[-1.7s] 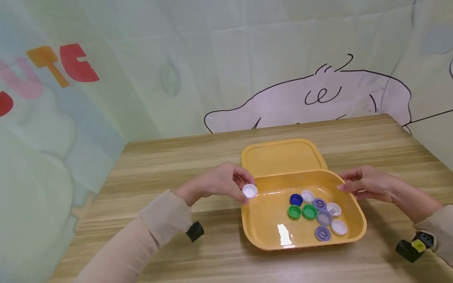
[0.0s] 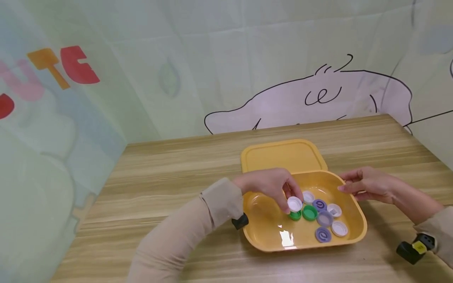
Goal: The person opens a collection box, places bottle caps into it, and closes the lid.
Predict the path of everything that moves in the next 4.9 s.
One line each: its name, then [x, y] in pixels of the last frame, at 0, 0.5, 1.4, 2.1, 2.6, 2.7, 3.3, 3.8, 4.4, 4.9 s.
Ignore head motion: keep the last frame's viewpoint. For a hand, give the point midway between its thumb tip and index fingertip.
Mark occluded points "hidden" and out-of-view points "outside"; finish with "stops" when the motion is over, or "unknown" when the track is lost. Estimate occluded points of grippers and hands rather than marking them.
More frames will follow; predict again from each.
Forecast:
white bottle cap: [294, 204] [308, 220] [306, 235] stops
yellow box lid: [284, 160] [284, 160] [284, 160] [284, 160] [284, 160] [284, 160] [284, 160] [285, 160] [285, 158] [285, 151]
left hand: [286, 207] [297, 221] [298, 228] [290, 193] [239, 157] [236, 158] [235, 163] [239, 165] [239, 160] [237, 147]
right hand: [324, 184] [324, 184] [324, 184] [325, 183] [326, 164] [324, 160] [313, 156] [307, 157] [308, 155] [308, 147]

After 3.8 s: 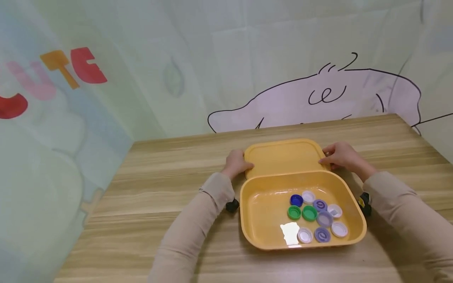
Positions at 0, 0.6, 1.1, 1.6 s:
yellow box lid: [286, 160] [286, 158] [286, 150] [286, 142]
left hand: [241, 164] [241, 158] [239, 146] [235, 138]
right hand: [309, 157] [310, 154] [310, 147] [310, 137]

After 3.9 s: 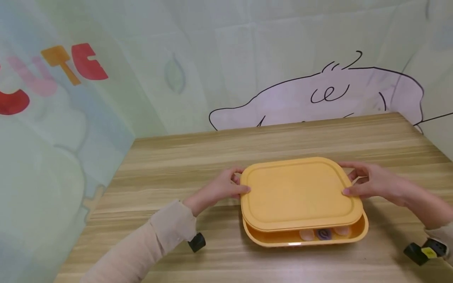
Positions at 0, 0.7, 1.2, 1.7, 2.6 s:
yellow box lid: [300, 193] [303, 201] [303, 203] stops
left hand: [242, 180] [242, 186] [241, 188] [241, 192] [273, 191]
right hand: [331, 177] [334, 184] [336, 188] [338, 190] [298, 190]

